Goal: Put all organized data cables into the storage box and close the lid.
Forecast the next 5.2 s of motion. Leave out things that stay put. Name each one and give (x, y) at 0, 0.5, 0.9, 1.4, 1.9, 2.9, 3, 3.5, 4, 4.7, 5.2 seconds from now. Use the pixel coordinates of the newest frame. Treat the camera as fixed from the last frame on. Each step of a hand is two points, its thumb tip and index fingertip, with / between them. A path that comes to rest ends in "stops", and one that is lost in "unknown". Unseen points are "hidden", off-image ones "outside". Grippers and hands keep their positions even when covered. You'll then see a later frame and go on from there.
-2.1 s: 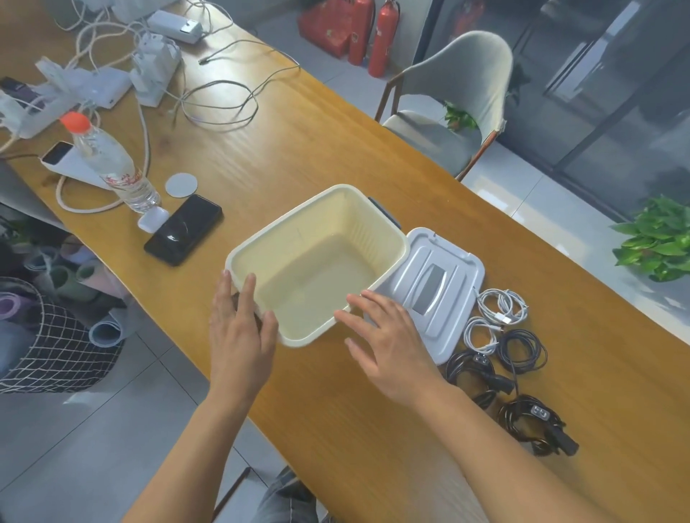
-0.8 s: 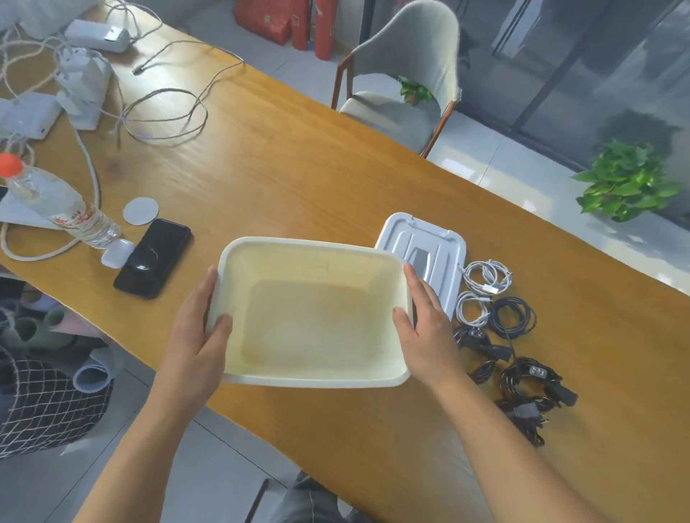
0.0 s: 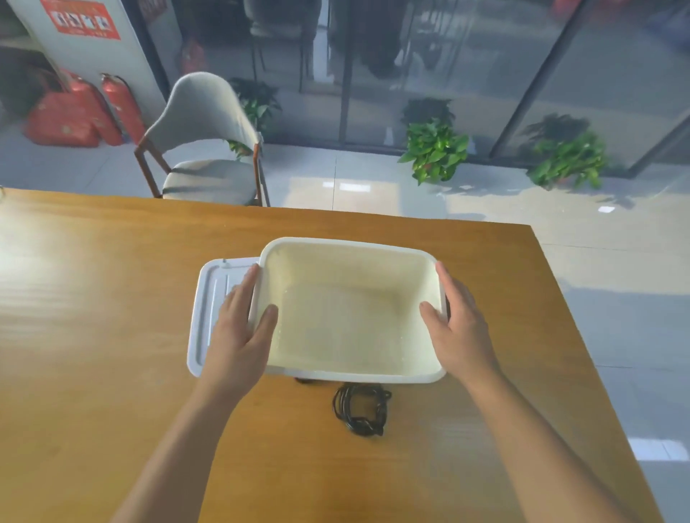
cream plastic storage box: (349, 311) (446, 282) (437, 282) stops
coiled black power cord: (362, 408) (362, 408) (362, 408) (362, 408) (362, 408) (352, 403) (353, 402) (360, 402) (357, 401) (357, 394) (372, 361)
coiled black power cord: (373, 350) (373, 350) (373, 350) (373, 350) (373, 350) (390, 368) (399, 379) (401, 380) (397, 382) (409, 386) (432, 359)
left hand: (271, 306)/(257, 265) (386, 275)/(373, 241) (386, 274)/(374, 245) (383, 294)/(372, 272) (371, 398)/(352, 366) (361, 426)/(334, 379) (362, 424)/(335, 377) (378, 430)/(349, 375) (373, 426)/(347, 373) (375, 417)/(350, 366) (390, 384)/(366, 327)
right hand: (427, 302)/(440, 262) (506, 276)/(517, 247) (490, 278)/(498, 255) (471, 298)/(475, 274) (404, 392)/(394, 360) (409, 391)/(399, 384) (423, 397)/(412, 393) (382, 401)/(405, 348) (389, 410)/(395, 355) (397, 410)/(407, 368) (419, 385)/(434, 340)

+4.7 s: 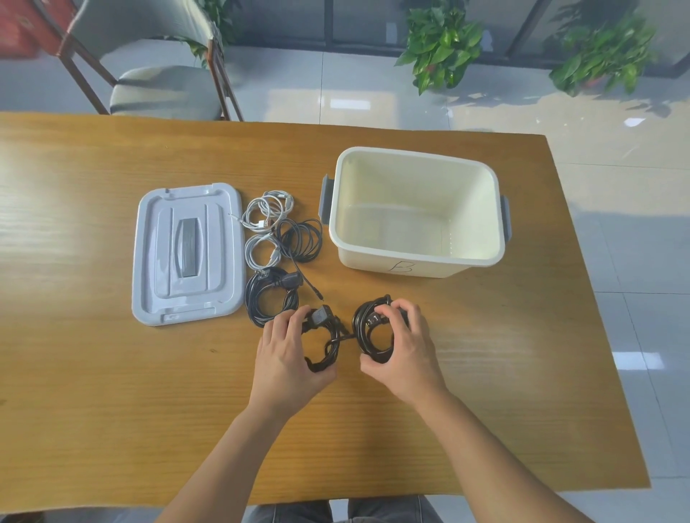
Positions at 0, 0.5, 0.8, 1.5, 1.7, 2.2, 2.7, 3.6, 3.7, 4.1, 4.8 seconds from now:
coiled black power cord: (319, 339) (329, 306) (343, 258) (390, 198) (387, 204) (382, 218) (374, 225) stops
coiled black power cord: (377, 329) (399, 302) (426, 257) (441, 196) (433, 196) (420, 212) (422, 221) stops
left hand: (336, 364)/(309, 309) (345, 333)/(316, 267) (362, 289)/(331, 216) (406, 219)/(381, 167) (398, 224)/(377, 178) (391, 234)/(371, 191) (399, 219)/(375, 176) (277, 316)/(255, 278) (272, 321)/(248, 283) (275, 303)/(252, 269) (273, 299)/(258, 281)
right hand: (362, 355)/(376, 310) (382, 333)/(402, 280) (404, 290)/(431, 237) (424, 219)/(443, 186) (418, 218)/(434, 185) (404, 231)/(426, 203) (412, 213)/(426, 182) (315, 298)/(313, 272) (306, 303)/(303, 271) (292, 267)/(299, 234) (302, 251)/(310, 235)

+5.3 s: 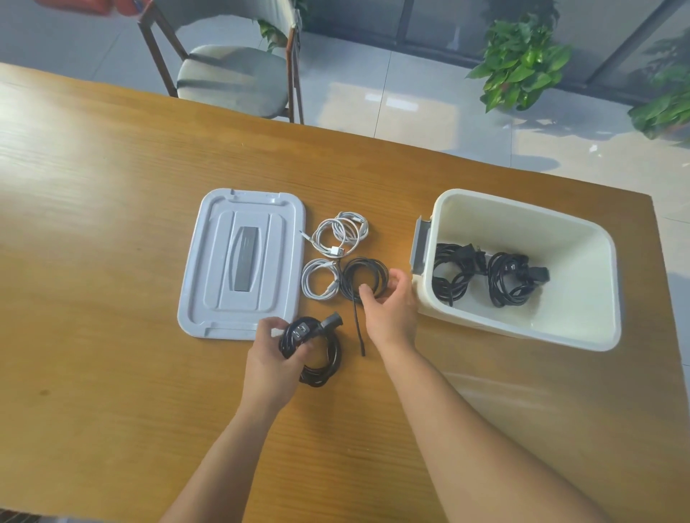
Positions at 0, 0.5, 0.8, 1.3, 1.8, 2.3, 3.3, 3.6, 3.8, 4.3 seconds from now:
coiled black power cord: (312, 349) (296, 333) (300, 339) (299, 345) (300, 321) (435, 276) (464, 265) (459, 266) (469, 263) (462, 264)
thin coiled black cable: (364, 280) (349, 293) (353, 307) (370, 331) (385, 334) (549, 283) (517, 267) stops
left hand: (310, 342)/(289, 328) (295, 325)/(280, 310) (300, 329)/(290, 314) (301, 339)/(291, 323) (297, 320)/(295, 298) (439, 266)/(429, 228) (459, 251)/(463, 227) (455, 252)/(450, 226) (470, 247)/(448, 216) (484, 264)/(464, 226)
right hand: (365, 281)/(391, 269) (357, 295)/(367, 292) (365, 310)/(367, 303) (381, 335)/(383, 323) (404, 334)/(396, 334) (567, 288)/(555, 285) (537, 269)/(544, 248) (535, 265)/(538, 248) (527, 265)/(549, 237) (514, 267)/(544, 244)

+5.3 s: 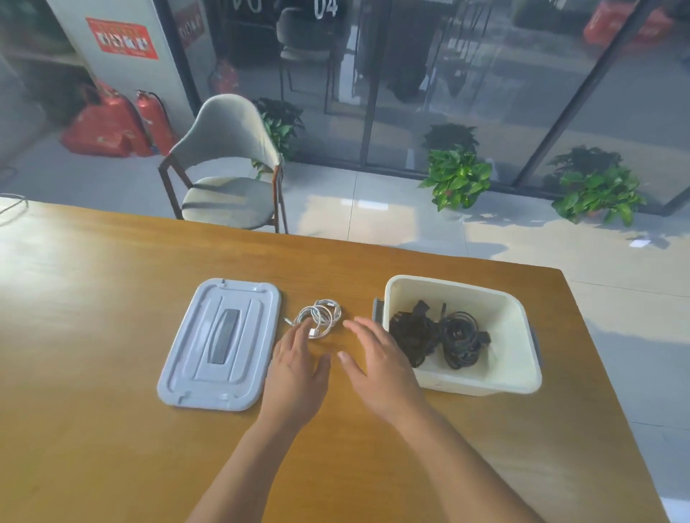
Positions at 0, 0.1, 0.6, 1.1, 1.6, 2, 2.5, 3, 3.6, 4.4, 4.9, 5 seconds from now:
coiled light gray cable: (290, 362) (290, 362) (293, 360) (280, 353) (261, 346) (275, 351) (254, 367) (240, 368) (269, 379) (258, 353) (312, 314) (341, 314)
loosely coiled white USB cable: (314, 321) (314, 321) (314, 321) (308, 324) (306, 328) (307, 376) (285, 361) (280, 367) (288, 377) (294, 356) (369, 314) (400, 316)
left hand: (327, 351)/(312, 317) (307, 356)/(291, 324) (297, 379)/(288, 342) (291, 367)/(279, 339) (277, 356)/(260, 328) (291, 365)/(275, 334) (270, 378)/(253, 349) (255, 376)/(237, 350) (280, 396)/(265, 360) (271, 371)/(254, 334) (326, 336)/(316, 294) (355, 336)/(347, 292)
right hand: (342, 348)/(345, 318) (324, 352)/(326, 321) (312, 341)/(311, 307) (307, 341)/(303, 302) (305, 335)/(301, 324) (308, 364)/(312, 361) (301, 351)/(305, 333) (278, 344)/(280, 335) (301, 360)/(305, 350) (306, 352)/(302, 355) (384, 317)/(378, 319) (416, 318)/(409, 321)

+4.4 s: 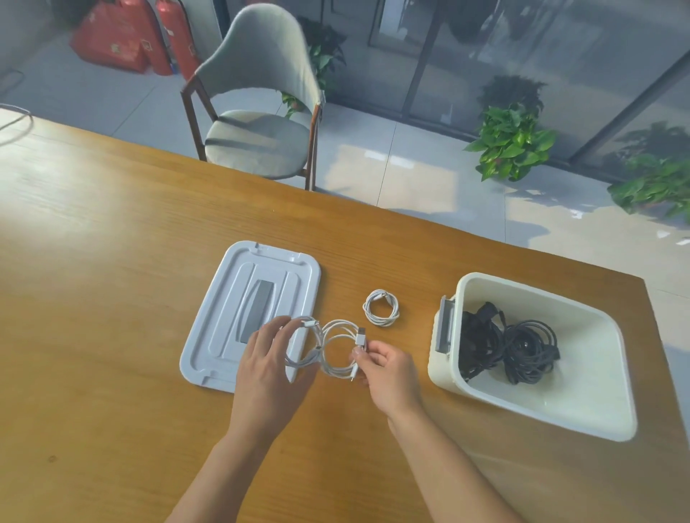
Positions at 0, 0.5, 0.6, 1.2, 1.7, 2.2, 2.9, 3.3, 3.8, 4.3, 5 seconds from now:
coiled light gray cable: (302, 342) (387, 316) (426, 322) (513, 326) (501, 326) (509, 330) (490, 326) stops
loosely coiled white USB cable: (341, 348) (450, 323) (487, 330) (541, 329) (542, 332) (532, 335) (538, 340) stops
small coiled white cable: (381, 307) (381, 307) (381, 307) (381, 307) (381, 307) (381, 307) (381, 307) (381, 307) (367, 305) (402, 296) (524, 322)
left hand: (317, 367)/(301, 322) (396, 346)/(393, 294) (433, 351)/(434, 298) (512, 345)/(506, 301) (508, 339)/(488, 302) (517, 341)/(499, 293) (371, 349)/(360, 305) (358, 319)/(352, 289) (358, 311)/(358, 289) (398, 304)/(394, 274) (531, 338)/(530, 305)
right hand: (357, 348)/(352, 350) (469, 331)/(461, 332) (508, 337)/(498, 338) (559, 333)/(557, 340) (549, 337)/(547, 319) (540, 340)/(532, 312) (382, 340)/(381, 304) (373, 327)/(396, 293) (363, 321)/(379, 286) (397, 313)/(425, 276) (523, 340)/(544, 303)

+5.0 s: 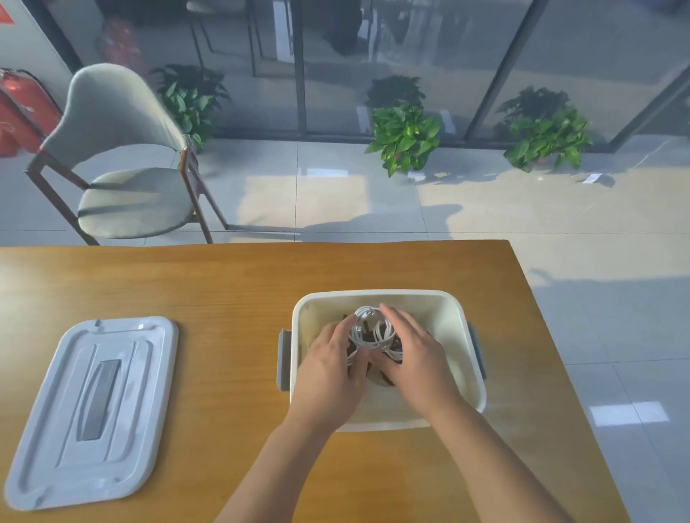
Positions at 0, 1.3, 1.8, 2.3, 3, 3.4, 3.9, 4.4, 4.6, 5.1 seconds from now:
gray box lid with handle: (97, 403) (97, 403) (97, 403) (97, 403) (89, 411) (88, 417) (83, 444) (11, 471) outside (162, 390)
small coiled white cable: (372, 327) (320, 342) (320, 342) (320, 342) (320, 342) (320, 342) (320, 342) (320, 342) (320, 342) hidden
left hand: (363, 346)/(359, 312) (242, 403)/(246, 348) (161, 416)/(139, 377) (47, 505)/(16, 484) outside outside outside outside outside (26, 441)/outside
right hand: (365, 348)/(380, 303) (411, 386)/(415, 338) (261, 375)/(267, 335) (99, 461)/(99, 420) (101, 458)/(108, 411) (149, 417)/(164, 376) (147, 429)/(170, 383) (111, 457)/(136, 406) (89, 467)/(120, 408) (260, 429)/(293, 374)

